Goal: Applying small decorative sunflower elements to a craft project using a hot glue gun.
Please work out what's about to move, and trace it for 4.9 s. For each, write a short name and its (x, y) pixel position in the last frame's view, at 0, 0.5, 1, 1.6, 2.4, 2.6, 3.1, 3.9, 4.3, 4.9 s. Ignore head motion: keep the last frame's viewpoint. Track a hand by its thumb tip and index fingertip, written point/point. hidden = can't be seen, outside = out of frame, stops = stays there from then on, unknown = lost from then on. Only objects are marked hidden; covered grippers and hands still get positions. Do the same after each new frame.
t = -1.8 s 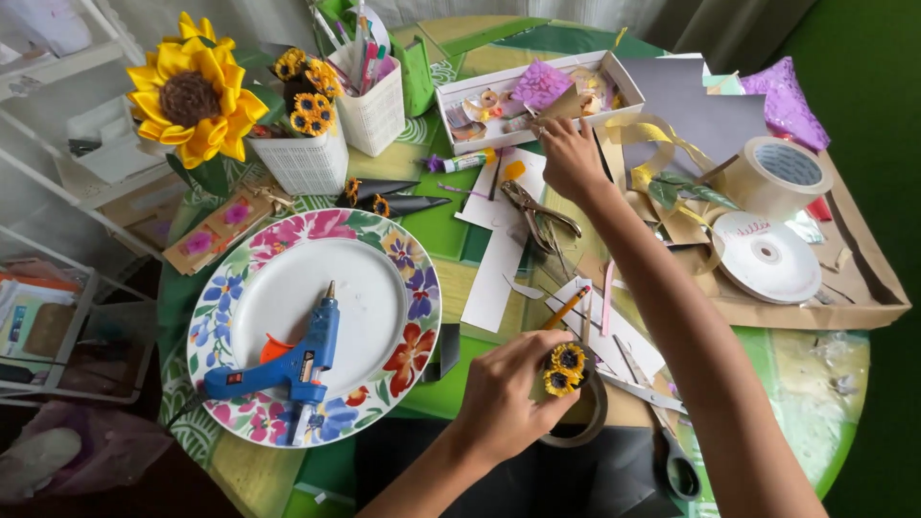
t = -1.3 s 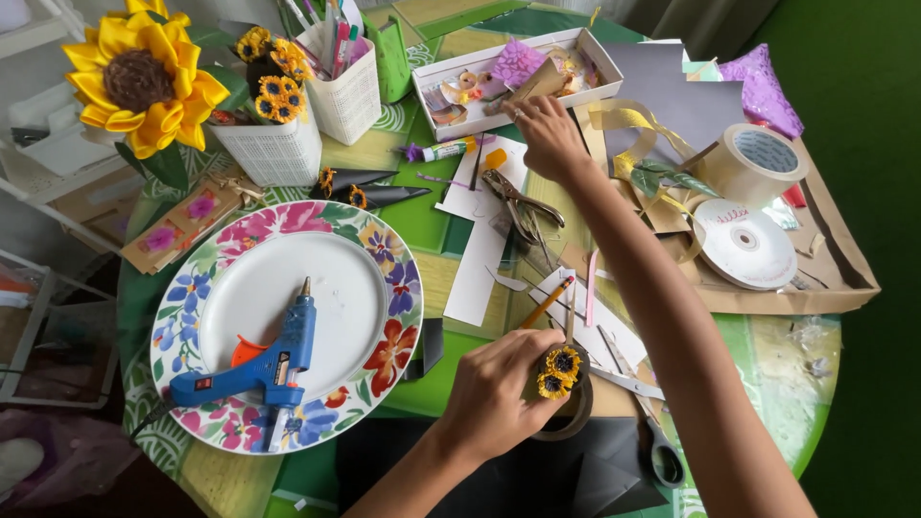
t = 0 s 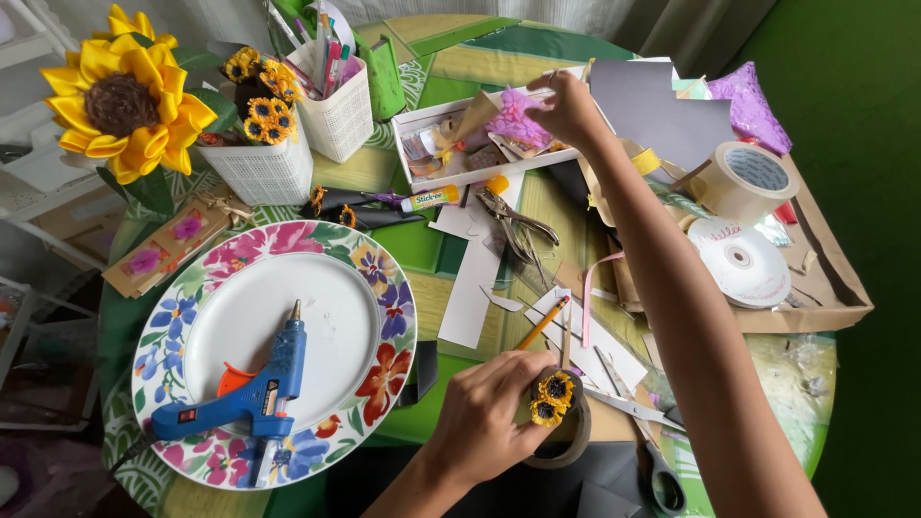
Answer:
mini sunflower bouquet in black paper cone: (553, 397) (555, 400) (553, 398) (553, 393) (476, 355) (480, 354) (471, 342) (487, 353) (482, 346) (431, 325)
small yellow sunflower head: hidden hidden hidden hidden (524, 313) (534, 332) (537, 339) (524, 344) (533, 342) (506, 327)
small bag of purple beads: (520, 117) (510, 98) (522, 88) (530, 103) stops
left hand: (548, 402)/(552, 364) (553, 400)/(554, 368) (550, 400)/(550, 365) (548, 389)/(550, 354) (543, 369)/(503, 332) (543, 356)/(529, 344) (535, 343)/(528, 339) (543, 360)/(524, 344) (540, 355)/(530, 340) (490, 323)/(486, 326)
right hand: (526, 113)/(527, 86) (531, 115)/(523, 112) (520, 109)/(546, 91) (570, 118)/(578, 112) (543, 302)/(532, 303) (552, 320)/(545, 324) (542, 330)/(533, 332) (531, 335)/(527, 329) (532, 320)/(528, 329) (517, 356)/(537, 323)

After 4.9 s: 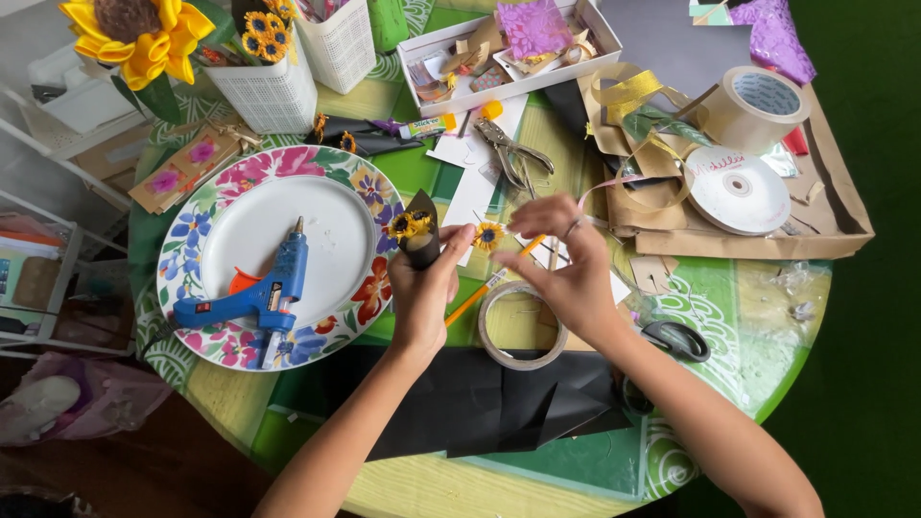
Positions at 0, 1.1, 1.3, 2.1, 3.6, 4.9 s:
mini sunflower bouquet in black paper cone: (416, 232) (464, 246) (468, 253) (465, 262) (483, 243) (474, 240)
small yellow sunflower head: (488, 236) (506, 257) (493, 258) (487, 269) (506, 259) (530, 211)
left hand: (471, 230)/(470, 237) (503, 258)/(492, 265) (510, 263)/(494, 263) (513, 263)/(482, 279) (497, 266)/(489, 225) (472, 255)/(448, 206)
right hand: (492, 256)/(511, 225) (515, 266)/(513, 267) (510, 262)/(506, 266) (509, 267)/(494, 279) (520, 268)/(514, 269) (542, 216)/(538, 219)

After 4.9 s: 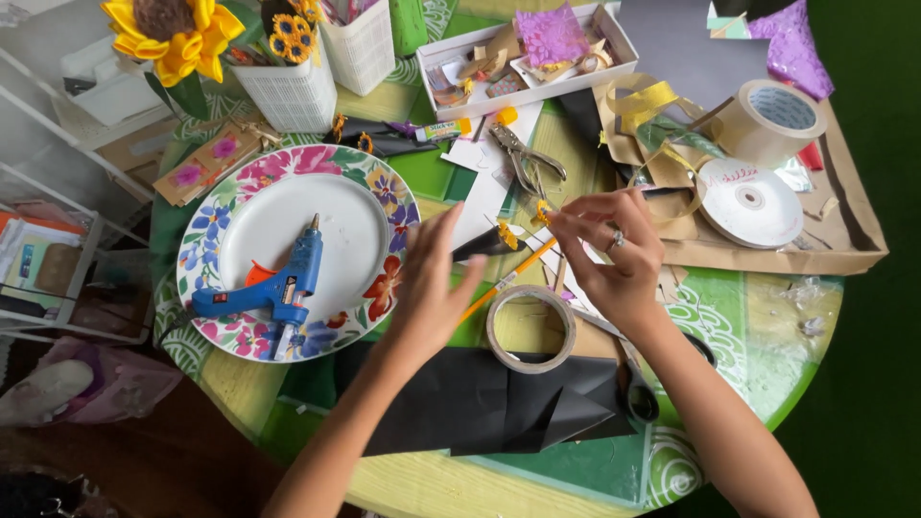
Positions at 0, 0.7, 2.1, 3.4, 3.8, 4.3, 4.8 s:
small yellow sunflower head: (543, 213) (545, 206) (534, 214) (356, 265) (365, 266) (403, 232) (573, 183)
blue hot glue gun: (288, 285) (288, 285) (238, 274) (263, 383) (284, 382) (289, 335) (273, 278)
left hand: (482, 255)/(461, 206) (224, 329)/(213, 297) (243, 285)/(232, 265) (263, 343)/(274, 337) (275, 328)/(272, 333) (271, 311)/(268, 310) (238, 301)/(255, 268)
right hand: (554, 219)/(550, 221) (556, 216)/(558, 213) (547, 223)/(543, 217) (368, 278)/(366, 272) (376, 276)/(366, 273) (421, 241)/(407, 237) (583, 192)/(573, 194)

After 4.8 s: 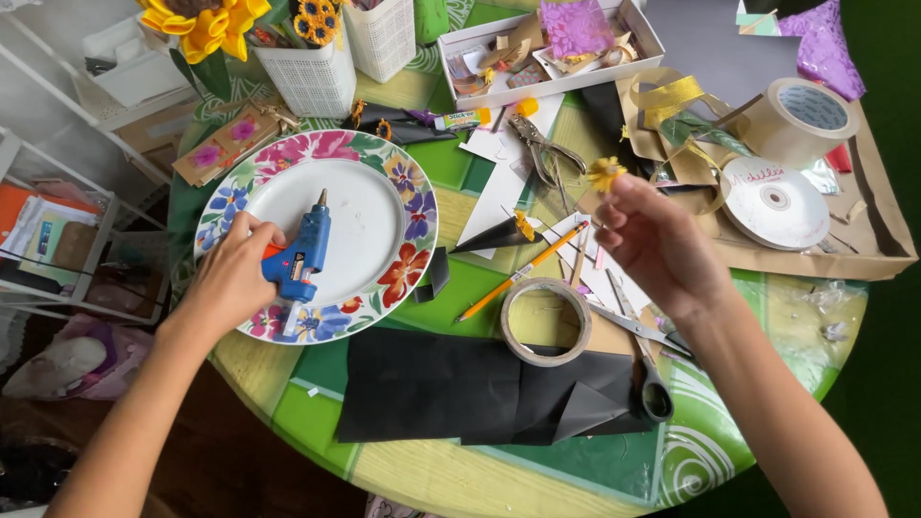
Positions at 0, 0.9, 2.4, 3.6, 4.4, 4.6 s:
mini sunflower bouquet in black paper cone: (499, 235) (499, 235) (590, 322) stops
small yellow sunflower head: (604, 174) (632, 182) (613, 336) stops
left hand: (260, 284)/(277, 252) (492, 263)/(486, 228) (604, 355)/(598, 316) (610, 347)/(600, 313) (603, 344)/(601, 306) (602, 345)/(595, 307)
right hand: (614, 184)/(603, 186) (643, 193)/(631, 194) (627, 350)/(632, 350) (634, 344)/(637, 335) (634, 345)/(627, 334) (632, 345)/(629, 337)

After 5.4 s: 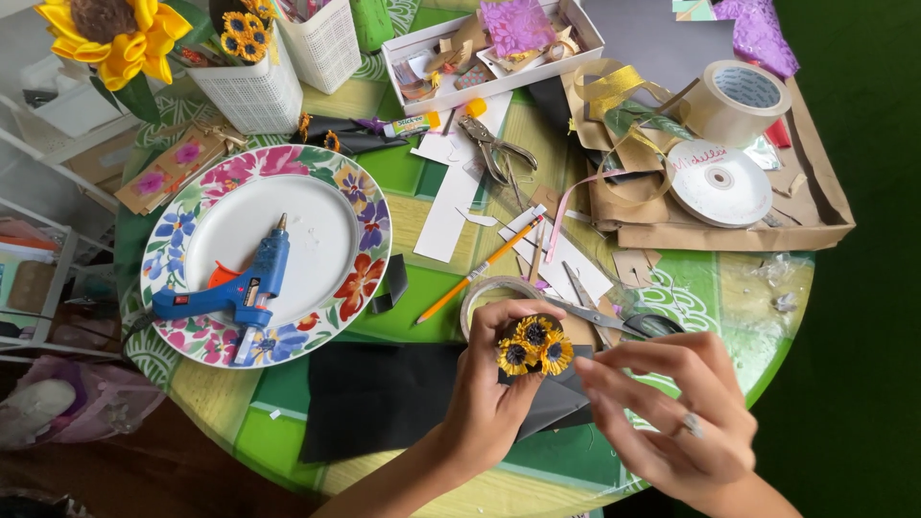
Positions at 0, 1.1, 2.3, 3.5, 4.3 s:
mini sunflower bouquet in black paper cone: (532, 345) (496, 261) (479, 220) stops
small yellow sunflower head: (555, 353) (513, 261) hidden hidden hidden
small bag of purple beads: (515, 26) (515, 26) outside (539, 34) (539, 34)
left hand: (545, 354)/(534, 321) (525, 287)/(504, 269) (521, 243)/(520, 224) (502, 254)/(505, 244) (492, 223)/(489, 215)
right hand: (594, 376)/(585, 366) (608, 260)/(599, 246) (494, 30)/outside (498, 20)/(504, 15) (489, 205)/(491, 213)

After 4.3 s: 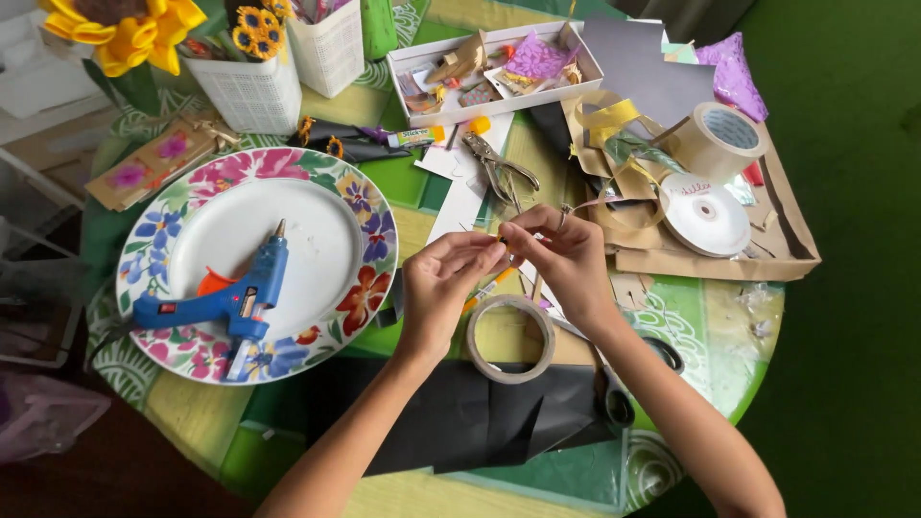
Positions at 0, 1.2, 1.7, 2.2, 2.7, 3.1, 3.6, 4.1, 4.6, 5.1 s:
small yellow sunflower head: (502, 240) (501, 259) (500, 261) (502, 253) (496, 261) (505, 252) (501, 254) (499, 248) (500, 251) (512, 252)
right hand: (499, 230)/(500, 237) (498, 275)/(500, 259) (505, 259)/(502, 257) (507, 250)/(503, 254) (497, 273)/(499, 258) (504, 261)/(505, 244) (501, 252)/(501, 249) (507, 249)/(503, 253) (508, 245)/(505, 252) (518, 239)/(510, 254)

